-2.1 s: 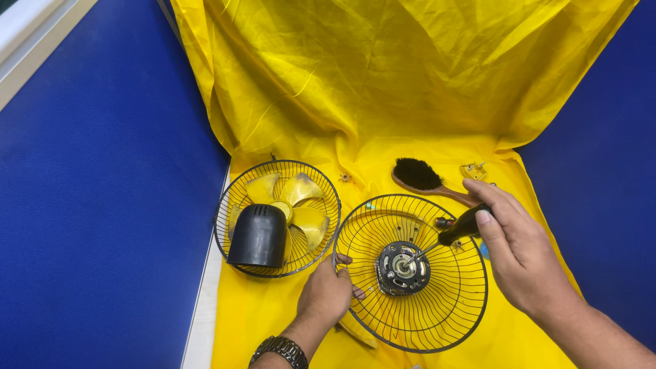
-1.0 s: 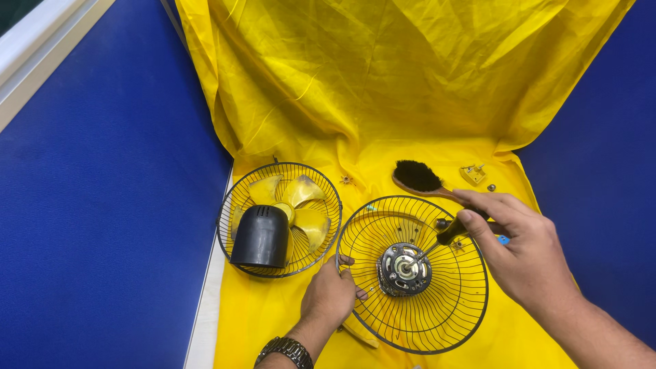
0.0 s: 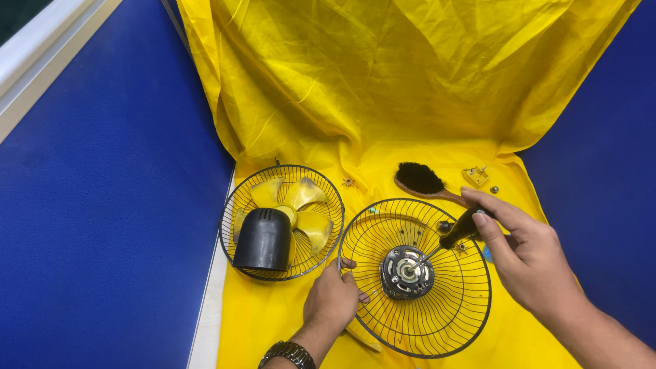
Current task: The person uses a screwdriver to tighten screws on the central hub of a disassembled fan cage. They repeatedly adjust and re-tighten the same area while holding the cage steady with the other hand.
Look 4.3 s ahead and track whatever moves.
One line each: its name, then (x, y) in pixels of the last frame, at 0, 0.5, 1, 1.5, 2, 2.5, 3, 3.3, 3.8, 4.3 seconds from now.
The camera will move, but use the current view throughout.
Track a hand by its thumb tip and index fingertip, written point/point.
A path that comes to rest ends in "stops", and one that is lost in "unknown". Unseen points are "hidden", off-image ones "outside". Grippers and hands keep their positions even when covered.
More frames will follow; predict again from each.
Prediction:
right hand: (474, 216)/(466, 194) (480, 227)/(477, 196) (487, 229)/(477, 199) (475, 234)/(478, 197) (485, 232)/(485, 193) (479, 228)/(474, 194) (477, 223)/(474, 191) (474, 227)/(469, 198) (468, 226)/(463, 192) (460, 227)/(457, 194)

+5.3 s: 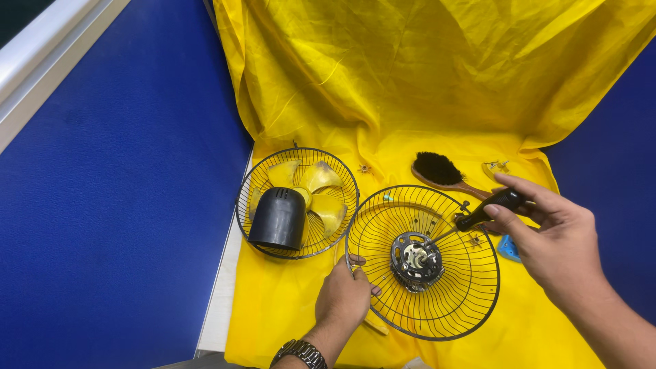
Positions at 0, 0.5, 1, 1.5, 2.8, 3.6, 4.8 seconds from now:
black-handled screwdriver: (473, 219) (470, 219) (478, 213) (471, 218) (521, 203) (522, 263) (521, 277)
left hand: (359, 270)/(361, 263) (358, 284)/(359, 276) (358, 280)/(360, 273) (358, 280)/(360, 272) (367, 266)/(356, 280) (349, 262)/(344, 265) (341, 267)/(338, 265)
right hand: (492, 213)/(496, 175) (492, 214)/(497, 179) (511, 206)/(517, 174) (498, 216)/(502, 183) (560, 190)/(578, 160) (507, 271)/(506, 245) (426, 251)/(428, 246)

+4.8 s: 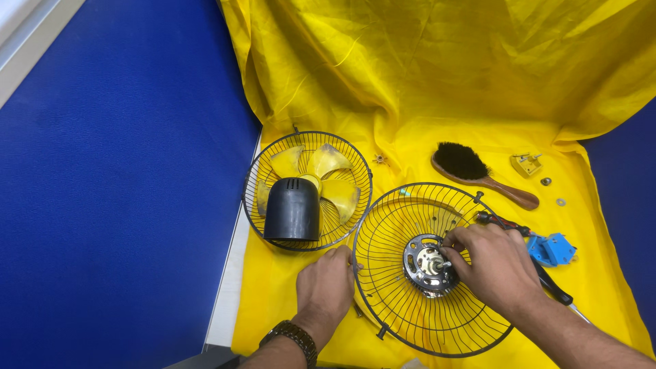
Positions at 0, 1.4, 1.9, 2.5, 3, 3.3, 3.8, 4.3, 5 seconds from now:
small silver screw: (440, 247) (496, 264) (494, 259) (493, 259) (493, 257) (495, 255) (456, 252) (441, 249) (439, 250)
left hand: (352, 265)/(349, 263) (437, 256)/(432, 252) stops
right hand: (447, 254)/(449, 247) (503, 266)/(501, 269) (499, 259)/(497, 260) (499, 260)/(497, 261) (499, 260)/(498, 260) (502, 259)/(500, 259) (462, 261)/(467, 253) (449, 260)/(449, 248) (449, 259)/(444, 245)

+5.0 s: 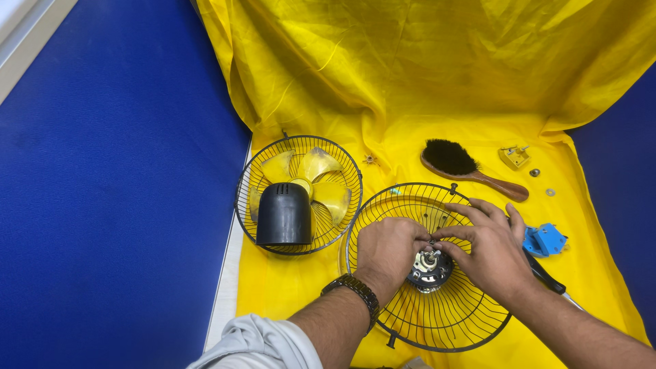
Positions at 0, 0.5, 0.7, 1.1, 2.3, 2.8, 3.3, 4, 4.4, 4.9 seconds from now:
black-handled screwdriver: (549, 281) (549, 281) (549, 281) (550, 279) outside (565, 248) (513, 240) (506, 240) (502, 240) (486, 244)
right hand: (441, 250)/(436, 237) (453, 244)/(446, 231) (543, 236)/(545, 224) (532, 291)/(548, 258) (634, 231)/outside (514, 225)/(542, 182) (499, 222)/(525, 182) (493, 223)/(516, 182) (486, 216)/(512, 178) (480, 200)/(479, 170)

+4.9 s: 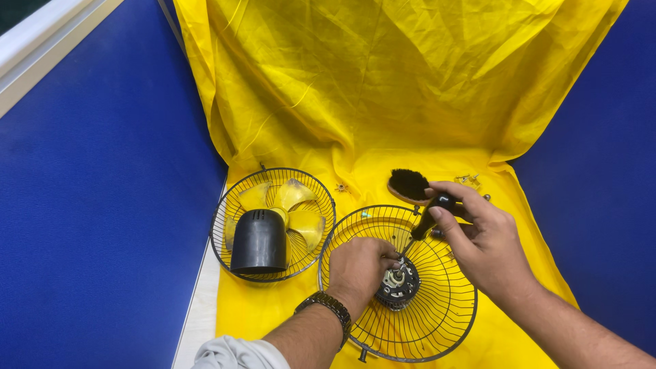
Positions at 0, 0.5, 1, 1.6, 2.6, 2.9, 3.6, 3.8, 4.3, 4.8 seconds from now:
right hand: (433, 211)/(431, 186) (435, 211)/(426, 191) (428, 226)/(427, 199) (437, 223)/(426, 194) (430, 221)/(427, 200) (434, 219)/(422, 201) (426, 214)/(425, 180) (430, 220)/(432, 198) (431, 218)/(434, 196) (439, 217)/(445, 198)

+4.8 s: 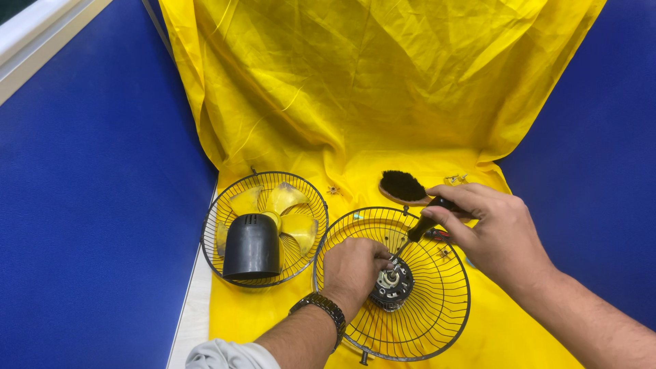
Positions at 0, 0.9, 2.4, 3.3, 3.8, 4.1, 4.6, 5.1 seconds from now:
black-handled screwdriver: (422, 227) (424, 229) (425, 230) (452, 212) (532, 270) (506, 288) (487, 285) (487, 285)
left hand: (390, 263)/(388, 259) (389, 263)/(390, 261) (390, 265)/(390, 260) (386, 259)/(384, 246) (310, 266)/(287, 267) (327, 291)/(326, 311) (344, 309)/(348, 319) (349, 309)/(361, 324)
right hand: (431, 214)/(437, 195) (430, 225)/(433, 197) (436, 222)/(435, 200) (478, 196)/(483, 178) (589, 285)/(579, 288) (549, 303)/(538, 306) (524, 289)/(516, 295) (460, 282)/(445, 288)

